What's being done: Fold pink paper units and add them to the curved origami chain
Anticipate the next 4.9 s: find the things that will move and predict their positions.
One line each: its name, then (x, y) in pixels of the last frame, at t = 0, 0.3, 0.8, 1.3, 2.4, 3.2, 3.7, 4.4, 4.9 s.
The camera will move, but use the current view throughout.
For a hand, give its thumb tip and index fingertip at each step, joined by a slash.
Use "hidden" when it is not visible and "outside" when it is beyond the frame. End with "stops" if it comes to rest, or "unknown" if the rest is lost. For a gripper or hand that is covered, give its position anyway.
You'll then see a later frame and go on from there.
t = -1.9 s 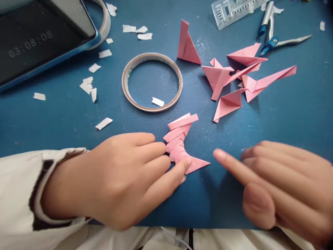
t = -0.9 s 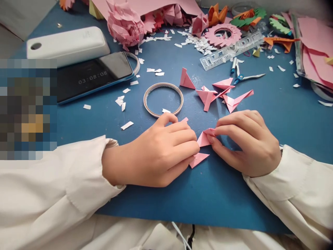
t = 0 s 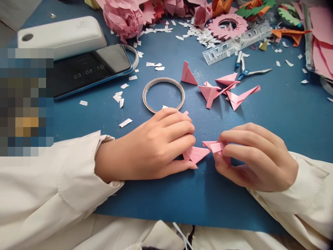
curved pink origami chain: (191, 153) (186, 152) (185, 152) (186, 147) (187, 149) (196, 157) (198, 157) (198, 159) (200, 160)
folded pink paper unit: (215, 147) (226, 143) (216, 141) (211, 138) (210, 148) (223, 148) stops
left hand: (196, 165)/(187, 150) (197, 160)/(181, 149) (197, 174)/(180, 148) (195, 152)/(185, 141) (196, 160)/(190, 141) (199, 169)/(183, 149) (201, 164)/(187, 149) (200, 165)/(183, 154) (199, 166)/(185, 156)
right hand: (214, 150)/(221, 160) (222, 149)/(232, 156) (218, 150)/(215, 155) (219, 155)/(205, 159) (207, 150)/(207, 147) (210, 152)/(232, 168) (210, 150)/(241, 168) (211, 151)/(225, 168) (211, 152)/(244, 170)

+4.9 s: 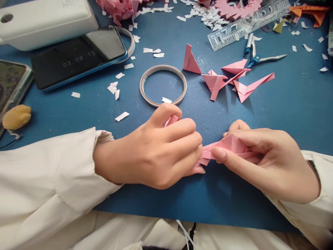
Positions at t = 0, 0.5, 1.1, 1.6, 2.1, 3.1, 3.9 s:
folded pink paper unit: (231, 146) (228, 143) (226, 145) (225, 145) (223, 149) (225, 147) (226, 147)
right hand: (216, 149)/(252, 169) (218, 148)/(237, 167) (217, 147)/(259, 162) (216, 147)/(260, 163) (214, 152)/(247, 166) (213, 151)/(258, 167) (216, 151)/(257, 168)

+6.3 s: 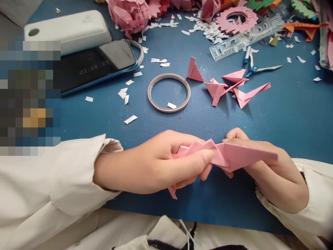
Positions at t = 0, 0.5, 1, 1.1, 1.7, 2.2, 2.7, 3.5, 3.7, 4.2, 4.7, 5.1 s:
curved pink origami chain: (191, 150) (180, 176) (193, 152) (194, 152) (197, 161) (199, 160) (198, 160) (201, 160) (201, 159) (201, 157) (202, 155) (199, 153)
folded pink paper unit: (238, 156) (221, 151) (219, 155) (220, 160) (217, 164) (217, 162) (216, 156) (227, 156) (227, 156) (226, 156) (229, 154) (229, 152)
left hand: (222, 157)/(203, 182) (237, 154)/(213, 178) (219, 165)/(204, 181) (215, 165)/(207, 181) (210, 178)/(199, 191) (215, 168)/(193, 188) (214, 170)/(196, 187) (216, 171)/(200, 185) (217, 172)/(201, 186) (216, 169)/(219, 185) (217, 168)/(209, 182) (219, 164)/(204, 177)
right hand: (238, 152)/(232, 176) (221, 157)/(223, 173) (219, 162)/(224, 174) (222, 158)/(223, 158) (216, 171)/(227, 174) (217, 169)/(230, 176) (216, 164)/(227, 169) (216, 163)/(223, 176) (214, 163)/(223, 176) (217, 162)/(220, 176) (216, 159)/(216, 173) (219, 160)/(215, 176)

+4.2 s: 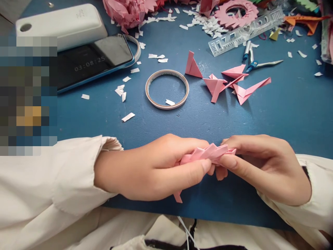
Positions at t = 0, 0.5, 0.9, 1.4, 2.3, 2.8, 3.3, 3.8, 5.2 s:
curved pink origami chain: (200, 154) (201, 152) (198, 150) (195, 144) (188, 126) (183, 122) (179, 121) (172, 128) (188, 160)
folded pink paper unit: (226, 152) (228, 150) (228, 148) (223, 143) (215, 134) (207, 118) (204, 119) hidden hidden
folded pink paper unit: (214, 87) (214, 87) (214, 87) (214, 87) (220, 74) (236, 89) (245, 105) hidden hidden
thin roll of double-sided tape: (167, 89) (167, 89) (167, 89) (167, 89) (167, 89) (167, 89) (167, 89) (167, 89) (193, 90)
left hand: (216, 166)/(218, 181) (216, 165)/(208, 179) (218, 160)/(203, 174) (212, 157)/(214, 164) (222, 134)/(198, 136) (201, 125)/(197, 141) (200, 122)/(201, 136) (206, 180)/(205, 150) (183, 115)/(195, 121)
right hand: (216, 159)/(219, 173) (215, 156)/(215, 170) (218, 157)/(215, 173) (228, 147)/(236, 166) (217, 100)/(216, 70) (222, 104)/(224, 85) (222, 112)/(215, 99) (228, 113)/(218, 107) (220, 126)/(209, 114)

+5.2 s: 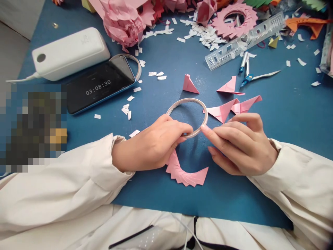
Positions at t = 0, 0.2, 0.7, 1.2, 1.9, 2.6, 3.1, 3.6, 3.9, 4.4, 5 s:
thin roll of double-sided tape: (187, 118) (183, 116) (184, 118) (186, 123) (189, 134) (176, 118) (181, 120) stops
small white-backed tape piece: hidden hidden (198, 134) (199, 135) (202, 145) (197, 152) (221, 104) (192, 134) stops
left hand: (180, 136)/(190, 139) (186, 137)/(194, 135) (190, 137)/(193, 140) (192, 141)/(193, 147) (195, 150)/(186, 165) (190, 133)/(182, 138) (188, 140)/(189, 144) (190, 142)/(195, 152) (189, 142)/(190, 155) (186, 136)/(192, 147) (185, 136)/(185, 148)
right hand: (212, 143)/(201, 135) (213, 147)/(203, 141) (210, 150)/(200, 145) (206, 140)/(203, 138) (210, 148)/(209, 157) (211, 161)/(201, 160) (210, 140)/(212, 114) (211, 171)/(189, 136) (212, 167)/(188, 135) (211, 167)/(187, 136) (209, 165)/(187, 133)

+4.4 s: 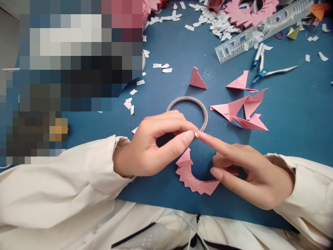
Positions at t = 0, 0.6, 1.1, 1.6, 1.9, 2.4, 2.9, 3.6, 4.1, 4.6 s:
curved pink origami chain: (190, 179) (190, 179) (190, 179) (201, 181) (194, 140) (192, 132) stops
thin roll of double-sided tape: (187, 117) (187, 117) (187, 117) (187, 117) (183, 104) (181, 96) stops
small white-backed tape piece: (196, 134) (195, 133) (193, 127) (185, 130) stops
left hand: (194, 135)/(200, 147) (192, 134)/(191, 147) (188, 124)/(183, 140) (201, 193)/(202, 185) (190, 162)/(196, 157) (186, 157)/(195, 151) (187, 155)/(195, 152) (190, 156)/(202, 150) stops
right hand: (217, 168)/(194, 134) (216, 166)/(195, 132) (222, 162)/(216, 116) unknown

